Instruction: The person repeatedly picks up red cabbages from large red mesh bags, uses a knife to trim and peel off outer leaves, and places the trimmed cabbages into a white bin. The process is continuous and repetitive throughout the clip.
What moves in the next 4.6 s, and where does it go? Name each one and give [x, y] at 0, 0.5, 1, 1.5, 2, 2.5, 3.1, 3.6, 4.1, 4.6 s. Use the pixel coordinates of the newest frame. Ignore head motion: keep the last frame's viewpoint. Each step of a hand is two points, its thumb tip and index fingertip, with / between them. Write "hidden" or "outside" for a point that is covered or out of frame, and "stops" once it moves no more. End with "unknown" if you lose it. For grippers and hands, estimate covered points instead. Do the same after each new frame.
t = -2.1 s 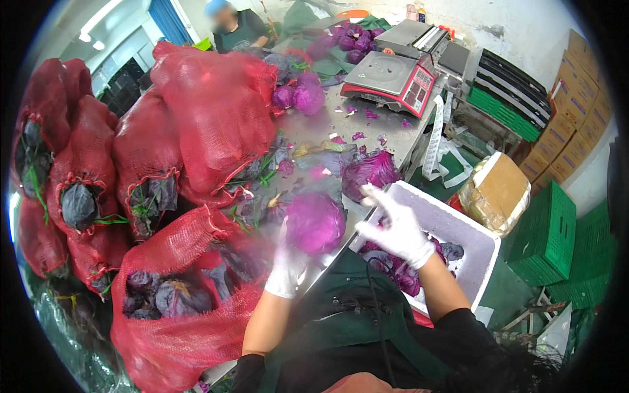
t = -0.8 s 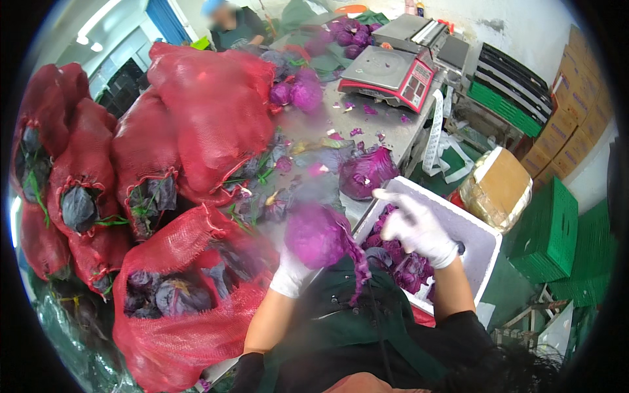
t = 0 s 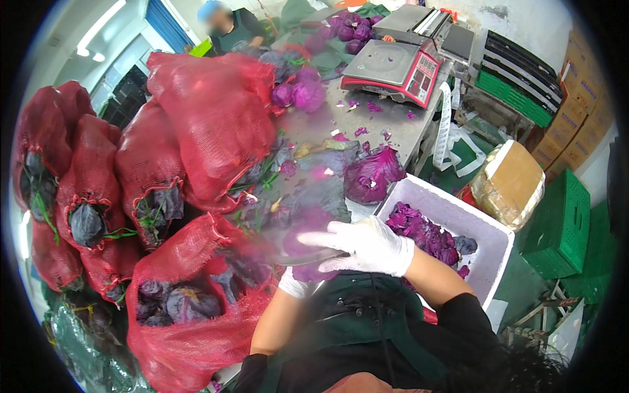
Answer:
bright purple peeled cabbage: [311, 250] [322, 176] [282, 106] stops
red cabbage with dark outer leaves: [192, 305] [192, 305] [192, 305] [192, 305] [183, 300] [215, 288] [255, 240] [329, 212] [296, 220] [301, 215]
knife: [307, 257] [399, 155] [352, 133] [427, 153] [321, 209] [215, 260] [263, 196] [289, 201] [310, 204] [328, 207]
large purple cabbage leaf: [374, 175] [374, 175] [375, 176] [444, 223] hidden hidden hidden hidden hidden hidden
bunch of loose grey-green leaves: [314, 187] [314, 187] [309, 185] [392, 221] hidden hidden hidden hidden hidden hidden
left hand: [327, 239]/[334, 225] [299, 171]/[321, 163] [293, 239]/[276, 194] [400, 219]/[394, 185] [171, 291]/[169, 302] [212, 307]/[181, 296] [269, 274]/[218, 248] [355, 223]/[327, 183] [297, 220]/[265, 197] [298, 210]/[271, 190]
right hand: [326, 271]/[307, 235] [382, 176]/[377, 166] [363, 154]/[348, 133] [424, 177]/[415, 170] [410, 192]/[400, 173] [221, 276]/[225, 263] [267, 246]/[261, 204] [350, 183]/[350, 171] [343, 195]/[340, 171] [336, 219]/[335, 209]

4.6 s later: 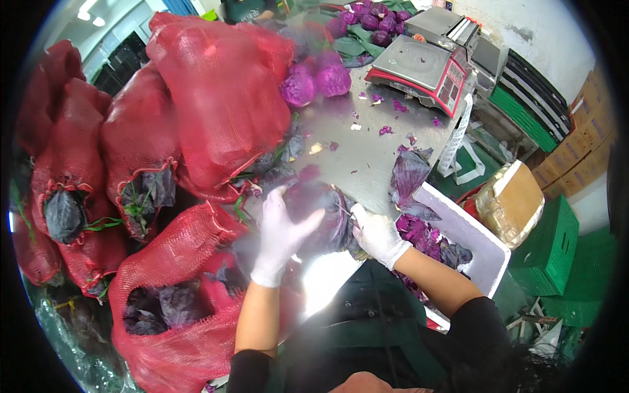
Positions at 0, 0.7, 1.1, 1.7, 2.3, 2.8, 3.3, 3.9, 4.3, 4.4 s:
red cabbage with dark outer leaves: [316, 218] [302, 215] [308, 238] [324, 234] [316, 220] [317, 233] [314, 225] [313, 223] [313, 221] [310, 220]
knife: [346, 211] hidden hidden hidden [383, 234] [372, 224] [399, 208] [392, 231] [380, 236] [382, 234]
cabbage stem end with outer leaves: hidden hidden [337, 207] [413, 176] hidden hidden hidden hidden hidden hidden
left hand: [317, 214]/[285, 187] [289, 193]/[276, 186] [315, 263]/[276, 225] [318, 248]/[300, 200] [303, 204]/[296, 182] [305, 226]/[318, 199] [303, 218]/[299, 188] [306, 208]/[295, 184] [300, 209]/[278, 191] [294, 209]/[276, 189]
right hand: [354, 225]/[353, 214] [341, 203]/[341, 196] [346, 230]/[340, 202] [421, 199]/[423, 182] [389, 248]/[387, 238] [396, 241]/[395, 235] [415, 223]/[416, 218] [410, 241]/[405, 233] [399, 245]/[397, 240] [402, 246]/[400, 240]

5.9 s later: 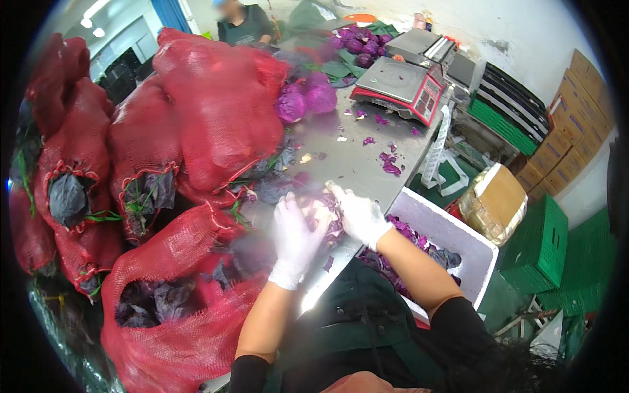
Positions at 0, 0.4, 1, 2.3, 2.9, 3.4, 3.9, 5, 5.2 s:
red cabbage with dark outer leaves: [316, 218] [319, 211] [318, 206] [336, 201] [341, 187] [338, 187] [335, 196] [334, 205] [338, 200]
knife: hidden [325, 177] hidden hidden hidden hidden [356, 162] [347, 171] [345, 173]
left hand: [325, 215]/[290, 193] [327, 207]/[299, 180] [316, 214]/[289, 180] [345, 207]/[311, 167] [352, 178]/[331, 162] [345, 191]/[329, 156] [338, 201]/[309, 178] [331, 221]/[322, 172] [344, 205]/[321, 158]
right hand: [342, 211]/[332, 186] [345, 190]/[338, 183] [358, 199]/[349, 174] [365, 201]/[351, 169] [354, 157]/[354, 156] [399, 165]/[393, 157] [365, 199]/[364, 176] [396, 175]/[392, 161] [367, 186]/[354, 164]

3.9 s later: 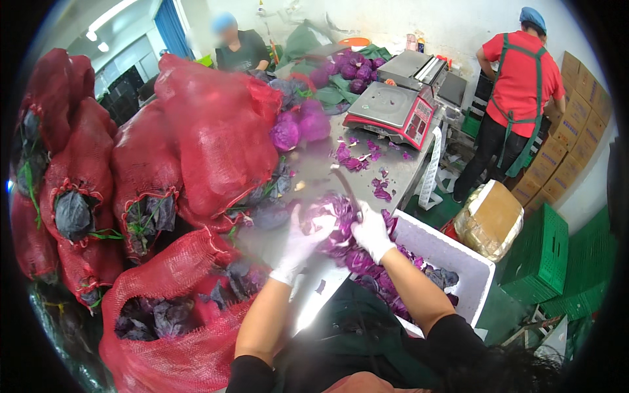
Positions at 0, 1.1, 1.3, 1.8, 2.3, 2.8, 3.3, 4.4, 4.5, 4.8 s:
red cabbage with dark outer leaves: [326, 222] [325, 231] [329, 226] [331, 213] [336, 220] [340, 219] [341, 215] [344, 213] [343, 212] [334, 217]
knife: [347, 189] [337, 198] [335, 199] hidden hidden hidden hidden hidden hidden [366, 181]
left hand: [329, 227]/[302, 205] [322, 246]/[314, 200] [334, 230]/[313, 186] [351, 226]/[314, 193] [339, 237]/[317, 191] [352, 230]/[323, 189] [349, 228]/[323, 190] [349, 237]/[345, 183] [349, 235]/[342, 182] [339, 240]/[324, 191]
right hand: [356, 225]/[355, 202] [386, 200]/[382, 186] [356, 212]/[344, 191] [355, 204]/[348, 187] [385, 209]/[384, 200] [363, 215]/[354, 195] [369, 209]/[355, 184] [354, 190]/[352, 188] [356, 190]/[355, 188] [358, 194]/[358, 197]

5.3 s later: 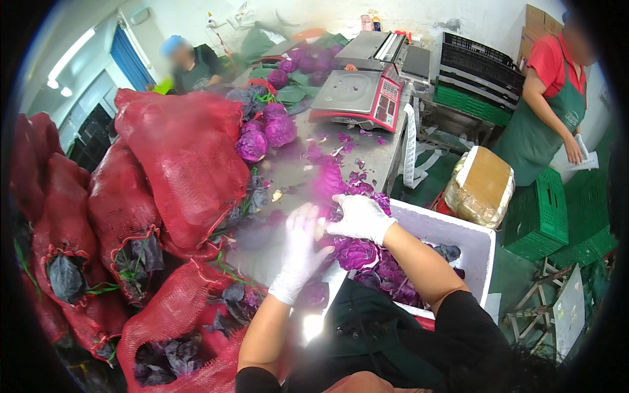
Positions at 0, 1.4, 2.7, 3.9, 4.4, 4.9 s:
red cabbage with dark outer leaves: [314, 232] [312, 236] [324, 217] [312, 227] [326, 232] [331, 225]
knife: hidden hidden hidden [330, 184] [331, 227] [327, 202]
left hand: [330, 250]/[316, 208] [333, 253]/[309, 209] [347, 226]/[303, 194] [324, 221]/[295, 215] [348, 238]/[311, 215] [355, 239]/[320, 212]
right hand: [326, 228]/[337, 197] [328, 232]/[325, 210] [351, 209]/[340, 189] [337, 212]/[331, 204] [350, 233]/[335, 200] [340, 220]/[326, 191]

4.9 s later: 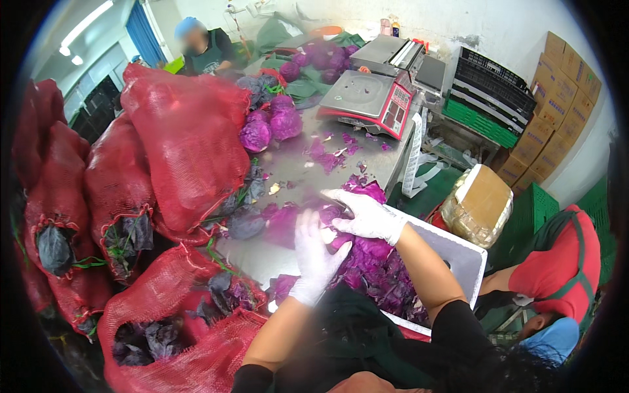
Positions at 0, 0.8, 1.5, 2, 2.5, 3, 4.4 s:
knife: [324, 202] [328, 202] [331, 202] [340, 186] [349, 172] [318, 241] [335, 225]
left hand: [347, 243]/[316, 212] [332, 230]/[322, 192] [337, 240]/[321, 195] [340, 242]/[324, 198] [331, 259]/[312, 221] [334, 254]/[317, 215] [331, 252]/[314, 213]
right hand: [336, 222]/[324, 192] [339, 179]/[344, 181] [338, 215]/[335, 194] [339, 194]/[342, 179] [348, 191]/[357, 170] [343, 240]/[337, 222] [347, 230]/[340, 216]

